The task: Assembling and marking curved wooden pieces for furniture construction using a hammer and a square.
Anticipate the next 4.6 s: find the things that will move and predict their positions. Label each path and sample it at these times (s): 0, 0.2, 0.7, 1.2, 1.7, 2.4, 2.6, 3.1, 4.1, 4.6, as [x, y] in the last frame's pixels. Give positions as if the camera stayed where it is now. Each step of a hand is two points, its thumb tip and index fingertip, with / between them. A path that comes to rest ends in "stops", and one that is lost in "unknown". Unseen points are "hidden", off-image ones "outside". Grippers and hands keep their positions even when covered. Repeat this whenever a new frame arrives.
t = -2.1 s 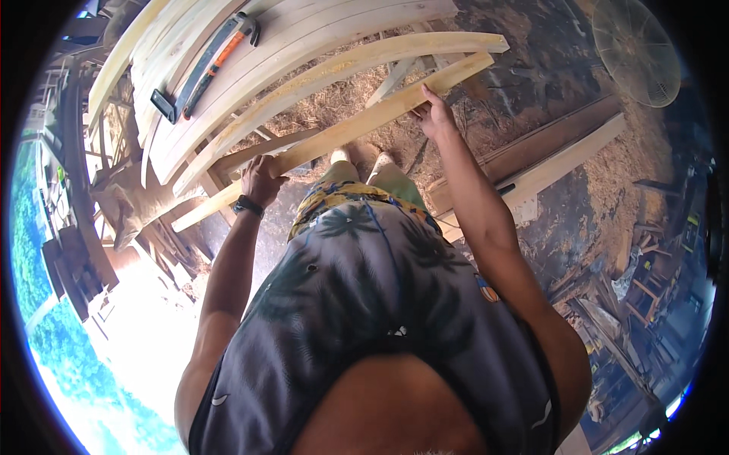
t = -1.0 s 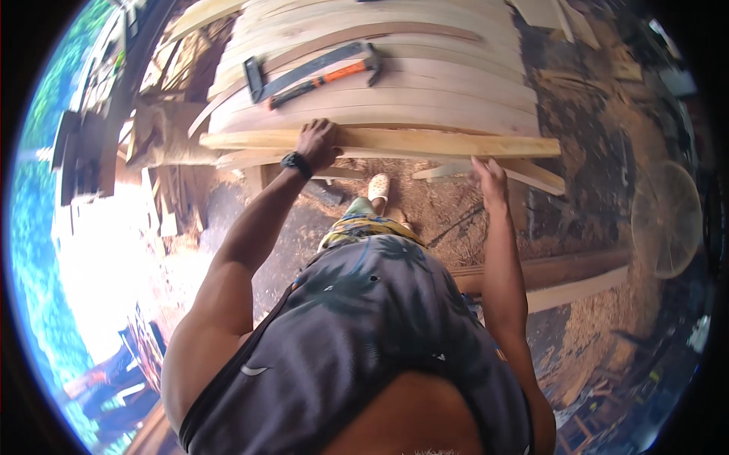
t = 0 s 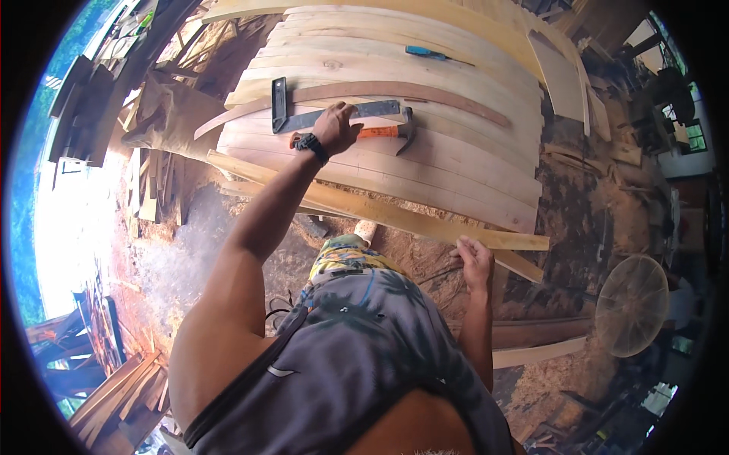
metal try square with black handle: [310, 118] [310, 118] [331, 117] [326, 117] [362, 105] [440, 221] [431, 234] [431, 212] [430, 216] [431, 219]
small thin pencil: [416, 100] [416, 100] [412, 99] hidden hidden hidden hidden hidden hidden [459, 245]
left hand: [361, 122]/[357, 109] [354, 116]/[350, 107] [305, 116]/[306, 105] [297, 128]/[303, 108] [350, 122]/[333, 127] [440, 218]/[424, 224] [421, 227]/[411, 211] [387, 234]/[419, 221] stops
right hand: [460, 238]/[459, 235] [462, 192]/[463, 186] [424, 108]/[417, 104] [421, 108]/[416, 98] [457, 201]/[457, 190] [427, 260]/[425, 253] [417, 256]/[414, 252] [409, 232]/[406, 227] [419, 244]/[417, 236] [454, 236]/[451, 232]

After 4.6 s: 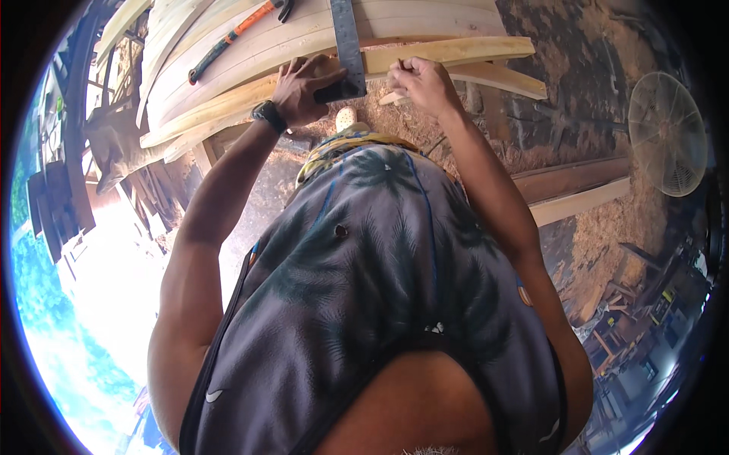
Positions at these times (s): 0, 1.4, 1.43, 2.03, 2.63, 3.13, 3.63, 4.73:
metal try square with black handle: [351, 59] [352, 53] [354, 51] [379, 46] stops
small thin pencil: [398, 68] [402, 91] [404, 92] [427, 108] [429, 116] [423, 116] [419, 115] [400, 46]
left hand: [321, 100]/[348, 68] [324, 98]/[351, 68] [326, 97]/[354, 68] [352, 93]/[380, 66] [349, 91]/[378, 65] [350, 92]/[380, 66] stops
right hand: [393, 65]/[390, 64] [404, 93]/[405, 93] [406, 93]/[405, 92] [424, 108]/[423, 104] [428, 115]/[427, 112] [422, 115]/[421, 111] [417, 116]/[417, 115] [401, 59]/[399, 57]

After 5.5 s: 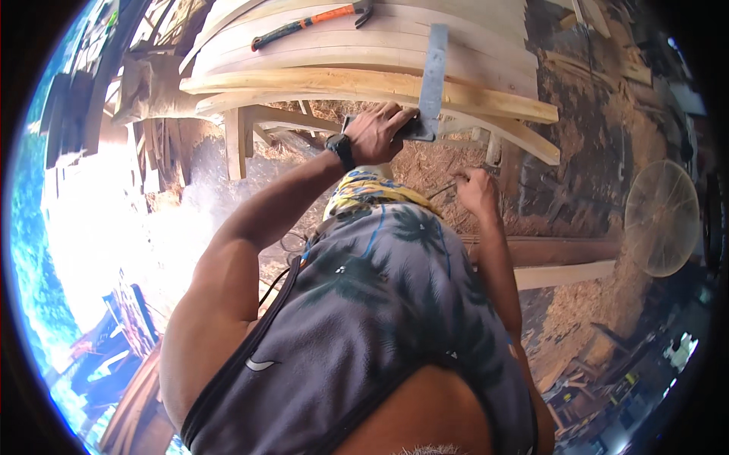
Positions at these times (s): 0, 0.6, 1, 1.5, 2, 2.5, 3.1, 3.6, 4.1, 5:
metal try square with black handle: [429, 102] [372, 89] [323, 48] [345, 10] outside [322, 67] [327, 64] [329, 65] stops
small thin pencil: [458, 175] [449, 143] [430, 144] [396, 177] [390, 192] [371, 165] [364, 168] [356, 164] [353, 161] [358, 102]
left hand: [395, 135]/[415, 107] [347, 107]/[351, 92] [302, 73]/[304, 50] [323, 26]/[323, 19] [315, 7]/outside [290, 111]/[313, 84] [301, 106]/[327, 84] [303, 108]/[329, 85] [305, 106]/[330, 85] [308, 103]/[334, 83]
right hand: [459, 175]/[458, 169] [444, 142]/[442, 138] [424, 138]/[422, 140] [395, 170]/[394, 170] [390, 189]/[389, 189] [365, 164]/[366, 164] [358, 165]/[359, 166] [349, 159]/[352, 160] [346, 161]/[349, 162] [356, 102]/[361, 97]

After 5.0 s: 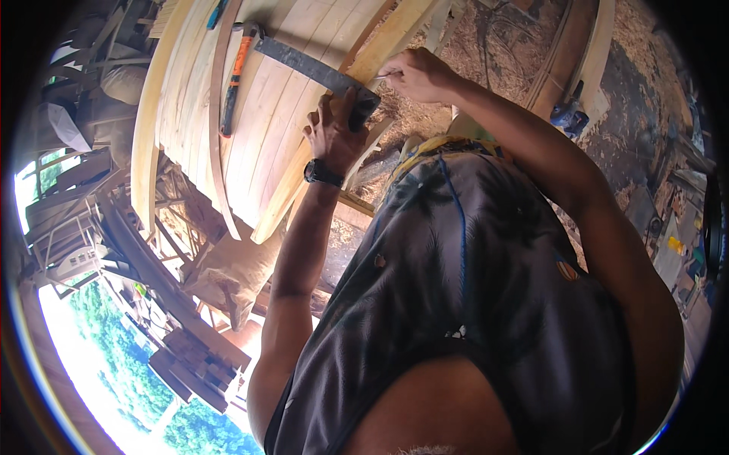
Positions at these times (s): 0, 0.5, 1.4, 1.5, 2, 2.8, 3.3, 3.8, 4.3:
metal try square with black handle: [331, 80] [325, 76] [335, 66] [343, 62] [347, 59] stops
small thin pencil: [387, 74] [353, 72] hidden hidden hidden hidden [374, 48] [368, 43] [417, 50]
left hand: [358, 123]/[353, 87] [360, 125]/[354, 88] [368, 109]/[362, 74] [374, 108]/[369, 72] [375, 106]/[364, 69] [373, 109]/[364, 70] [374, 109]/[366, 69] [373, 112]/[368, 72] [373, 107]/[362, 69]
right hand: [387, 74]/[382, 69] [362, 77]/[360, 74] [374, 87]/[374, 94] [380, 83]/[378, 90] [383, 79]/[380, 84] [385, 79]/[383, 84] [379, 49]/[373, 43] [384, 49]/[380, 48] [424, 51]/[420, 52]

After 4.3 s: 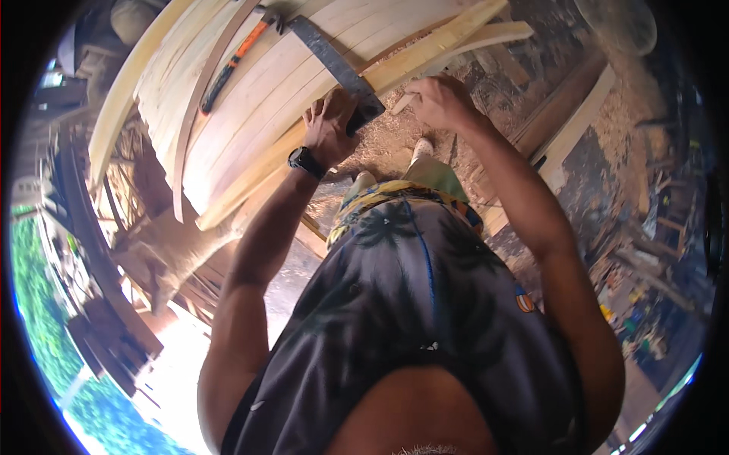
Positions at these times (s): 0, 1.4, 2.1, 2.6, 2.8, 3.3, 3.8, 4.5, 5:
metal try square with black handle: [350, 80] [289, 152] [258, 167] [256, 162] [257, 162] [259, 160] [267, 164] stops
small thin pencil: [411, 92] hidden [359, 54] [313, 98] [295, 109] [260, 155] [253, 169] stops
left hand: [351, 131]/[356, 93] [316, 169]/[319, 163] [280, 170]/[281, 169] [274, 165]/[278, 163] [276, 165]/[281, 163] [279, 164]/[281, 160] [281, 164]/[283, 160] stops
right hand: [417, 96]/[413, 95] [376, 85]/[347, 79] [380, 78]/[355, 61] [335, 113]/[312, 104] [308, 117]/[293, 115] [262, 147]/[257, 155] [247, 166]/[248, 171] [249, 172]/[253, 174] [251, 173]/[256, 175]

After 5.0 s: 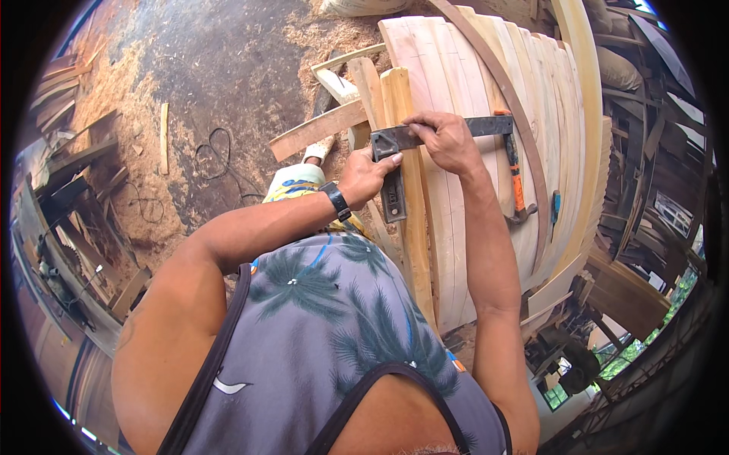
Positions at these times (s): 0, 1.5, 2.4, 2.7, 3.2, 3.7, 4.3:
metal try square with black handle: [408, 136] [411, 107] [409, 101] [410, 103] [408, 103] [412, 103] [414, 102]
small thin pencil: [409, 125] [440, 93] [421, 83] [411, 84] [406, 87] [434, 83] [475, 87]
left hand: [401, 153]/[399, 154] [397, 124]/[396, 126] stops
right hand: [415, 123]/[408, 121] [446, 92]/[441, 88] [434, 80]/[427, 75] [422, 81]/[413, 79] [414, 84]/[406, 82] [429, 79]/[427, 76] [474, 86]/[473, 85]

